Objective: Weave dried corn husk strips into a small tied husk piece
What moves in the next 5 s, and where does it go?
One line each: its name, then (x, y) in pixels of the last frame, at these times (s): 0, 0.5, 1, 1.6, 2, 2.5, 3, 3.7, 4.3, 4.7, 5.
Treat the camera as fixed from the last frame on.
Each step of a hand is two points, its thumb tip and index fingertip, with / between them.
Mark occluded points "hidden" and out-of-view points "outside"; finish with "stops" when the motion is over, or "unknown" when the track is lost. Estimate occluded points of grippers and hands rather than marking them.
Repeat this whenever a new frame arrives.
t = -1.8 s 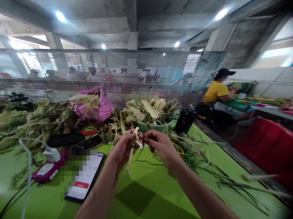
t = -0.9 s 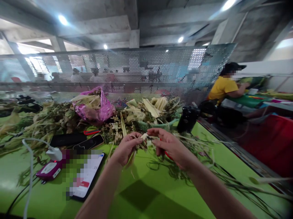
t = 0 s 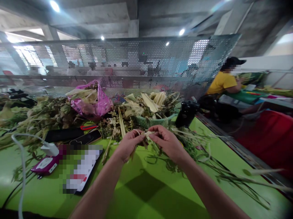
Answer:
left hand: (147, 135)/(146, 136) (151, 143)/(148, 143) (145, 133)/(142, 133) (148, 141)/(147, 141) (148, 140)/(147, 137) (143, 134)/(141, 134) (146, 144)/(147, 143) (145, 134)/(142, 133) (143, 141)/(148, 139) (146, 144)/(150, 140) (145, 142)/(149, 140)
right hand: (150, 135)/(149, 134) (152, 140)/(150, 142) (149, 139)/(149, 141) (151, 140)/(149, 142) (150, 135)/(151, 136) (149, 140)/(146, 141) (150, 139)/(149, 142) (150, 138)/(147, 138) (150, 138)/(149, 141) (150, 135)/(152, 139) (148, 136)/(151, 141)

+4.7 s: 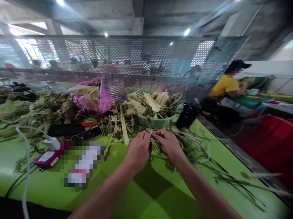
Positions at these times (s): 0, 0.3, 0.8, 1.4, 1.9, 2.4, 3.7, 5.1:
small knotted corn husk piece: (152, 136) (150, 135) (149, 138) (147, 142) (146, 140) (148, 142) (145, 143) (148, 139)
left hand: (147, 143)/(151, 139) (146, 141)/(151, 139) (143, 136)/(148, 132) (149, 138)/(147, 139) (146, 136)/(144, 138) (149, 145)/(149, 145) (149, 138)/(144, 139) (144, 138)/(148, 136)
right hand: (152, 134)/(153, 138) (150, 135)/(152, 140) (154, 138)/(154, 139) (150, 140)/(152, 142) (148, 143)/(149, 144) (155, 140)/(152, 140) (151, 139)/(150, 141) (151, 135)/(150, 136)

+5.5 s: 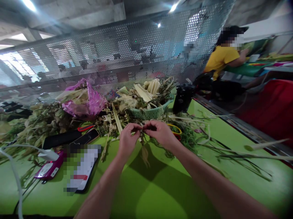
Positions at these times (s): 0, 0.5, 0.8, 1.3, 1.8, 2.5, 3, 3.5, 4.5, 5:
right hand: (144, 131)/(143, 130) (146, 129)/(147, 128) (145, 130)/(143, 128) (147, 131)/(146, 132) (148, 132)/(146, 133) (144, 131)/(144, 130) (143, 132)/(145, 132) (146, 126)/(148, 125) (145, 133)/(144, 133) (145, 133)/(145, 134)

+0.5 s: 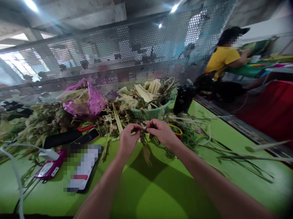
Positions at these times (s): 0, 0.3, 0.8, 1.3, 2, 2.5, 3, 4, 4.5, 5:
right hand: (147, 129)/(148, 128) (145, 130)/(144, 128) (148, 131)/(146, 132) (149, 132)/(147, 133) (144, 132)/(145, 131) (143, 133)/(145, 132) (147, 126)/(149, 126) (146, 133)/(144, 133) (146, 134)/(145, 134) (144, 132)/(143, 131)

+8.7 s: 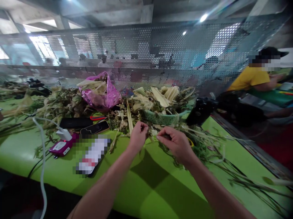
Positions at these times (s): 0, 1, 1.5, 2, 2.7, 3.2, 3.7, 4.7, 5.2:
small knotted corn husk piece: (151, 133) (157, 132) (156, 130) (156, 133) (156, 130) (156, 130) (160, 131) (157, 130) (153, 127)
left hand: (147, 127)/(147, 128) (158, 134)/(157, 132) (159, 133)/(155, 132) (159, 137)/(155, 134) (157, 130)/(154, 129) (159, 131)/(154, 128) (161, 137)/(157, 133) (157, 134)/(155, 130) (152, 128)/(151, 125)
right hand: (158, 136)/(160, 139) (160, 132)/(161, 133) (163, 130)/(160, 127) (162, 131)/(161, 132) (158, 133)/(159, 135) (158, 133)/(159, 133) (162, 130)/(164, 133) (160, 133)/(162, 135) (182, 126)/(179, 124)

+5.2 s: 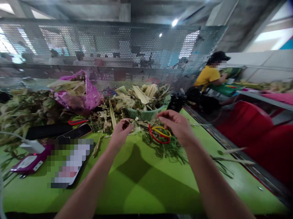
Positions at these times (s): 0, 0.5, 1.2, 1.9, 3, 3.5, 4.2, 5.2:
small knotted corn husk piece: (135, 123) (130, 121) (127, 120) (127, 121) (130, 123) (131, 124) (126, 122) (144, 125)
red and yellow handled scissors: (157, 133) (153, 131) (168, 125) (163, 126) (155, 128) (151, 130) (163, 135) (181, 142)
left hand: (134, 125)/(133, 122) (131, 123)/(129, 120) (127, 122)/(127, 121) (128, 122)/(126, 122) (131, 124)/(130, 123) (135, 125)/(132, 122) (131, 122)/(126, 119) (141, 127)/(140, 127)
right hand: (158, 120)/(157, 118) (162, 136)/(156, 128) (167, 131)/(165, 119) (163, 132)/(164, 120) (157, 134)/(157, 122) (153, 135)/(153, 125) (172, 137)/(165, 129) (148, 125)/(148, 125)

